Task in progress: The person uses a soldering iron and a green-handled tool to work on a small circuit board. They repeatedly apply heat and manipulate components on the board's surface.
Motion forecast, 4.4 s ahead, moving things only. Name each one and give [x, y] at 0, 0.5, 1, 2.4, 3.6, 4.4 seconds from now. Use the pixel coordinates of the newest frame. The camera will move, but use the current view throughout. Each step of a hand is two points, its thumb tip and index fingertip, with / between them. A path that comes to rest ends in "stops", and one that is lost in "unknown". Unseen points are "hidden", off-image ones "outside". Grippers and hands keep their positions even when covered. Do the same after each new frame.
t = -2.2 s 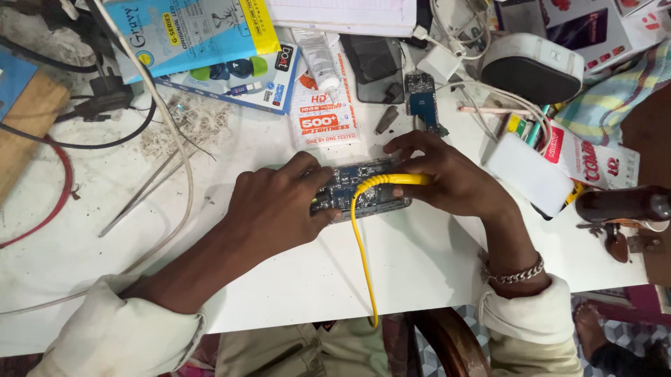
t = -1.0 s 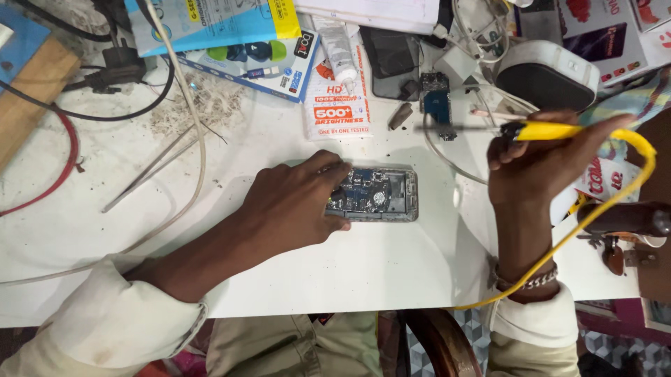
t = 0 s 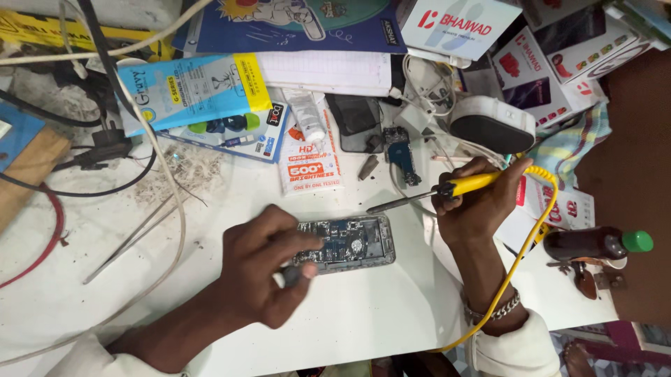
yellow soldering iron: [463, 185] [453, 186] [442, 193] [431, 203] [439, 207] [444, 202]
green and black precision screwdriver: [290, 275] [256, 206] [289, 216] [273, 202] [276, 209] [267, 203]
left hand: [315, 265]/[315, 242] [245, 178]/[270, 179] [310, 224]/[308, 205] [295, 204]/[286, 198] [297, 209]/[289, 206] [283, 197]/[284, 201]
right hand: [535, 164]/[472, 179] [519, 167]/[462, 191] [509, 170]/[451, 190] [494, 171]/[435, 204] [496, 170]/[446, 206] [511, 175]/[452, 203]

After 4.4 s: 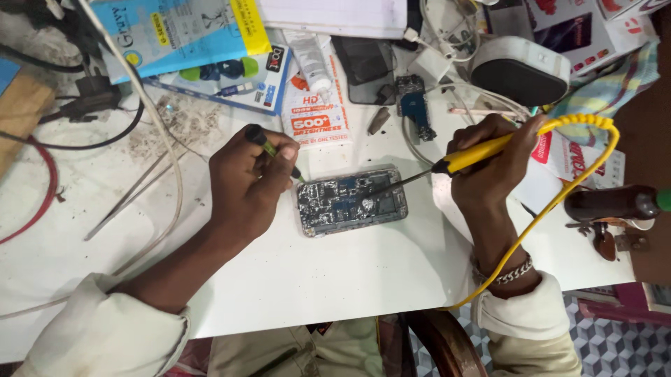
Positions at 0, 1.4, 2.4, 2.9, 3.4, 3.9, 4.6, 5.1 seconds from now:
yellow soldering iron: [468, 157] [456, 148] [450, 148] [451, 151] [453, 151] [454, 158] [468, 158] [485, 146]
green and black precision screwdriver: [275, 155] [283, 158] [290, 168] [292, 170] [291, 171] [297, 191] [312, 199] [320, 222]
blue phone circuit board: [342, 200] [342, 200] [342, 200] [342, 200] [342, 200] [346, 208] [351, 192] [312, 186]
grey open phone chassis: [352, 201] [352, 201] [352, 201] [352, 201] [352, 201] [358, 208] [362, 194] [367, 200]
left hand: [292, 149]/[293, 154] [296, 150]/[292, 129] [305, 166]/[307, 149] [306, 170]/[309, 159] [308, 172]/[309, 161] [318, 187]/[321, 165] [325, 200]/[324, 183] [314, 214]/[334, 194]
right hand: [550, 125]/[476, 159] [536, 117]/[463, 141] [525, 118]/[455, 141] [527, 123]/[458, 146] [529, 121]/[460, 145] [535, 117]/[461, 139] [555, 140]/[472, 158] [559, 160]/[495, 135]

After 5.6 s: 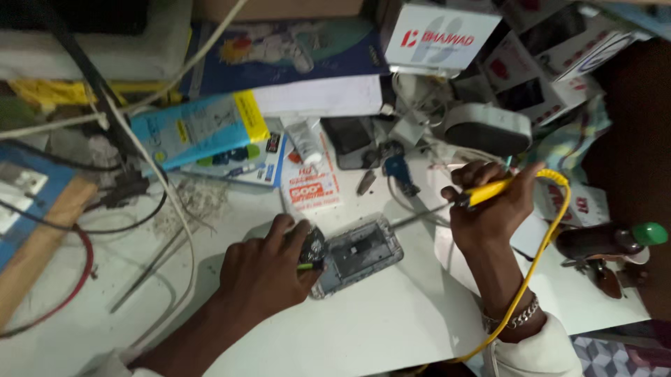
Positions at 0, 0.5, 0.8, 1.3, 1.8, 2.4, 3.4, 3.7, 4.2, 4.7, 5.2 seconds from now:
yellow soldering iron: [482, 194] [452, 205] [394, 209] [377, 230] [377, 233] [442, 207] [422, 176] [427, 173] [433, 174] [419, 185] [449, 174]
green and black precision screwdriver: [304, 266] [316, 285] [355, 264] [351, 271] [351, 275] [353, 269] [320, 266] [320, 266] [302, 241] [302, 244] [318, 271]
blue phone circuit board: [311, 246] [329, 266] [364, 243] [355, 240] [347, 243] [356, 240] [335, 245] [336, 240] [315, 211] [316, 214] [336, 242]
grey open phone chassis: [354, 258] [354, 258] [373, 248] [365, 245] [362, 247] [365, 239] [344, 245] stops
left hand: [314, 276]/[307, 222] [332, 289]/[332, 226] [360, 272]/[346, 229] [353, 265]/[341, 240] [361, 266]/[348, 244] [363, 277]/[356, 238] [325, 274]/[320, 232] [327, 273]/[316, 230] [313, 247]/[291, 206] [314, 250]/[295, 205] [332, 272]/[322, 226]
right hand: [542, 169]/[487, 190] [428, 183]/[430, 205] [379, 230]/[374, 214] [371, 246]/[364, 230] [372, 246]/[365, 231] [421, 214]/[414, 209] [487, 127]/[439, 154] [496, 129]/[446, 156] [503, 132]/[455, 144] [490, 141]/[438, 160] [536, 137]/[474, 156]

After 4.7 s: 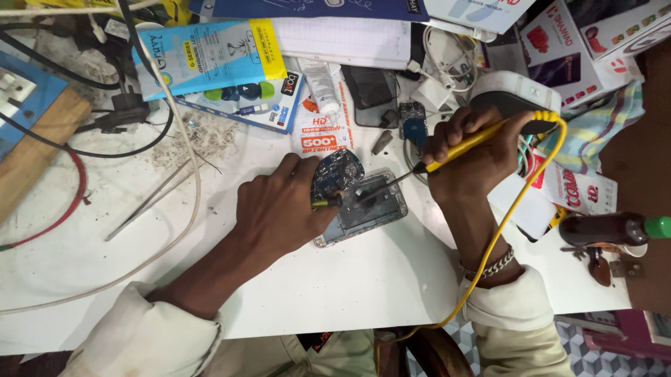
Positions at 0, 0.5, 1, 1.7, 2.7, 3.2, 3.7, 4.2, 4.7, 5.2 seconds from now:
yellow soldering iron: [449, 155] [482, 148] [474, 153] [475, 151] [448, 165] [447, 167] [446, 168] [440, 175] [440, 178] [457, 159]
green and black precision screwdriver: [319, 203] [334, 232] [337, 238] [332, 228] [301, 188] [314, 194] [323, 184] [329, 186] [309, 177] [285, 158]
blue phone circuit board: [335, 174] [354, 205] [355, 211] [351, 206] [349, 212] stops
left hand: [331, 210]/[314, 161] [348, 234]/[343, 186] [339, 243]/[343, 190] [358, 222]/[342, 193] [328, 187]/[321, 190] [318, 207]/[322, 197] [341, 190]/[328, 194] [347, 197]/[328, 197] [323, 168]/[323, 180] [298, 150]/[304, 166]
right hand: [536, 116]/[475, 130] [585, 117]/[514, 130] [573, 123]/[503, 133] [576, 122]/[509, 136] [554, 136]/[477, 148] [555, 138]/[475, 152] [539, 140]/[472, 156] [463, 155]/[456, 139] [472, 157]/[438, 167] [494, 126]/[457, 144]

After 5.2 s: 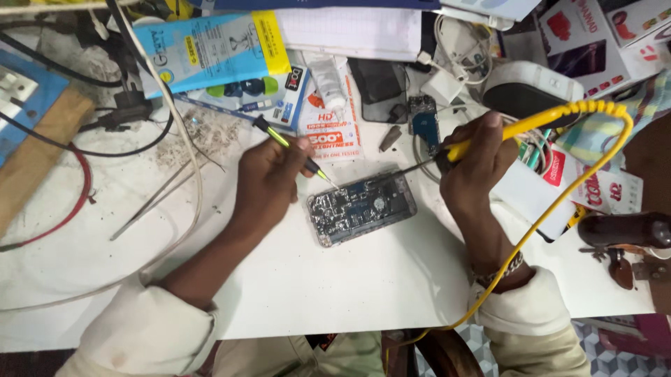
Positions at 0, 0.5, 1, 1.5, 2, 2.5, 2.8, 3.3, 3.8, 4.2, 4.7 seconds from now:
yellow soldering iron: [465, 148] [489, 128] [488, 124] [486, 123] [486, 125] [459, 144] [458, 145] [466, 147] [461, 152] stops
green and black precision screwdriver: [292, 149] [270, 145] [265, 134] [278, 136] [295, 132] [319, 156] stops
left hand: [305, 141]/[311, 158] [271, 144]/[284, 126] [277, 138]/[276, 113] [285, 149]/[292, 128] [300, 134]/[298, 127] [337, 178]/[333, 165] [338, 184]/[330, 169] stops
right hand: [503, 112]/[466, 133] [516, 101]/[486, 121] [518, 96]/[484, 117] [521, 93]/[484, 113] [526, 95]/[486, 114] [488, 106]/[460, 133] [486, 110]/[454, 139] [501, 107]/[472, 134] [482, 116]/[462, 138] stops

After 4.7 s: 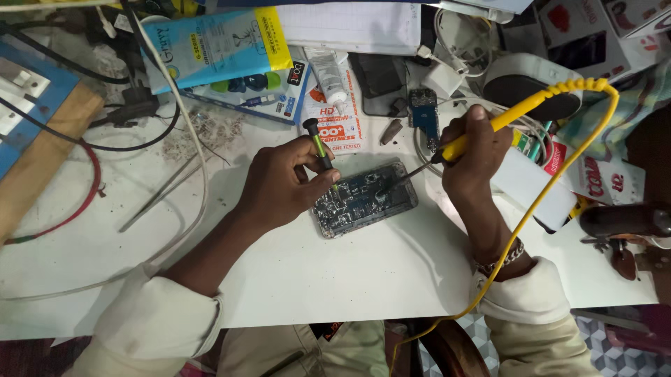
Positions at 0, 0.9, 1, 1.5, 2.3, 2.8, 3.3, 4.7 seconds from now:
yellow soldering iron: [457, 147] [456, 150] [457, 149] [456, 151] [484, 132] [492, 118] [497, 119] [492, 116]
green and black precision screwdriver: [321, 152] [324, 154] [324, 153] [323, 154] [297, 148] [289, 135] stops
left hand: [335, 177]/[326, 161] [338, 177]/[325, 165] [337, 178]/[325, 165] [337, 179]/[323, 168] [315, 163]/[310, 150] [290, 147]/[297, 127] [273, 139]/[292, 140] [287, 148]/[297, 136]
right hand: [480, 109]/[463, 128] [480, 112]/[459, 133] [480, 112]/[460, 133] [477, 114]/[453, 143] [530, 97]/[477, 128] [547, 97]/[485, 110] stops

